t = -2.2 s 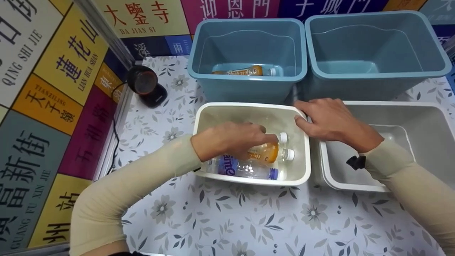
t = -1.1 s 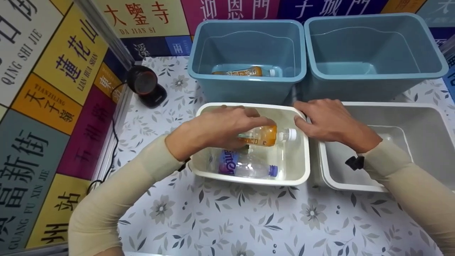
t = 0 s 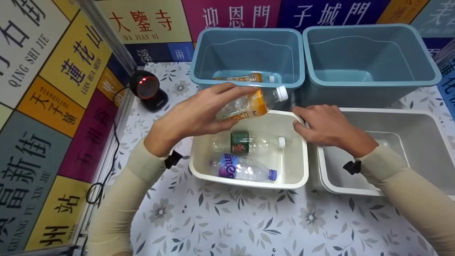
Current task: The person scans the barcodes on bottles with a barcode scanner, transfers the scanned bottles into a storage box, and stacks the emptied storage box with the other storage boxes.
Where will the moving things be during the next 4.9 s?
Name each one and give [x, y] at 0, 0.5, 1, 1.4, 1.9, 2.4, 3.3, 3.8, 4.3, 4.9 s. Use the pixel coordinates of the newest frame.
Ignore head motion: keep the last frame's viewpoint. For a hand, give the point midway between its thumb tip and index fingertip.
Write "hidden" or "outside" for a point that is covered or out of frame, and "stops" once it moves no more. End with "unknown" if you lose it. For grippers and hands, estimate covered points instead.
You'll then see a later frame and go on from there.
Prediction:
orange-labeled bottle with white cap: [240, 107] [234, 98] [225, 94] [213, 92] [200, 91] [189, 88] [173, 84] [168, 84] [162, 83] [156, 85]
left hand: [252, 105] [245, 96] [234, 89] [221, 86] [209, 86] [198, 83] [182, 79] [176, 79] [169, 78] [164, 80]

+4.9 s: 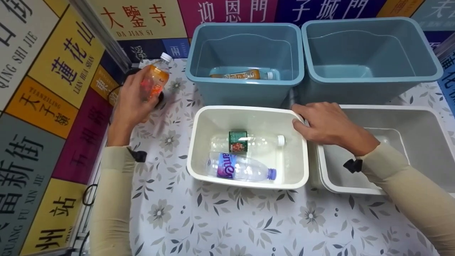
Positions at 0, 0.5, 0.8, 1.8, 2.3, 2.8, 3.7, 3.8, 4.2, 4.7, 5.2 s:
orange-labeled bottle with white cap: [151, 84] [153, 84] [152, 77] [163, 65] [176, 56] [190, 54] [218, 53] [220, 53] [230, 53] [238, 55] [241, 59]
left hand: [159, 78] [159, 79] [159, 73] [175, 60] [189, 53] [206, 53] [236, 54] [238, 53] [246, 52] [253, 54] [253, 59]

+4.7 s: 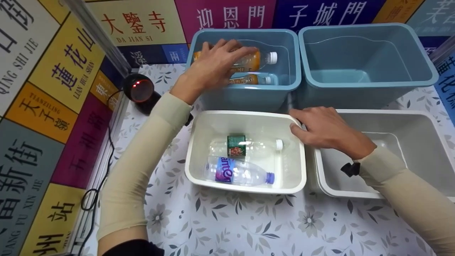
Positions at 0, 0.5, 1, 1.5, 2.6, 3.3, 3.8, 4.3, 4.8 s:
orange-labeled bottle with white cap: [235, 61] [238, 65] [238, 66] [239, 69] [236, 74] [237, 75] stops
left hand: [250, 60] [251, 64] [248, 66] [248, 68] [246, 72] [246, 70] [244, 73] [241, 81] [244, 95]

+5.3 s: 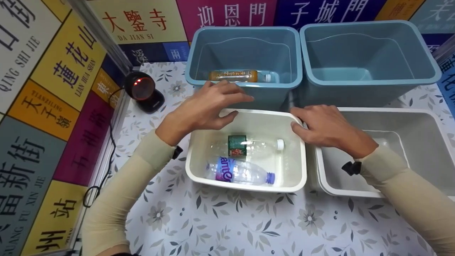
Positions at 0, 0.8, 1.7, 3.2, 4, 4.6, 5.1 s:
left hand: [249, 106] [251, 121] [254, 133] [252, 142] [251, 145] [259, 142] [260, 145]

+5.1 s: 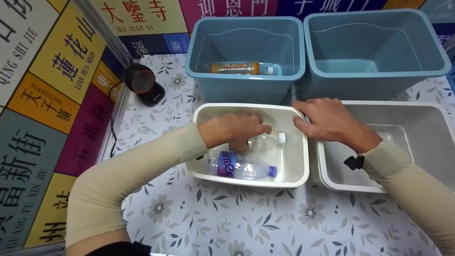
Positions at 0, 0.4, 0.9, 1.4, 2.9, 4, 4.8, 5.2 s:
green-labeled clear bottle with white cap: [250, 140] [251, 141] [252, 142] [253, 141] [252, 136] [244, 119] [237, 108] [231, 102]
left hand: [261, 139] [261, 137] [262, 137] [263, 136] [264, 131] [257, 119] [249, 107] [242, 103]

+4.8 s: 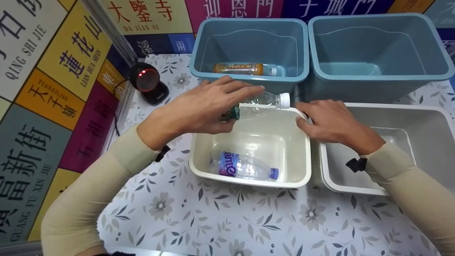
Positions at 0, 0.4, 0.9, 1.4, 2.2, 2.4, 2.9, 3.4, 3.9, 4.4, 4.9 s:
green-labeled clear bottle with white cap: [241, 107] [235, 102] [225, 94] [211, 83] [198, 84] [194, 83] [186, 81] [175, 78] [170, 79] [164, 80] [157, 80]
left hand: [253, 107] [246, 103] [235, 92] [221, 79] [211, 82] [208, 83] [199, 78] [189, 75] [183, 74] [177, 75] [169, 74]

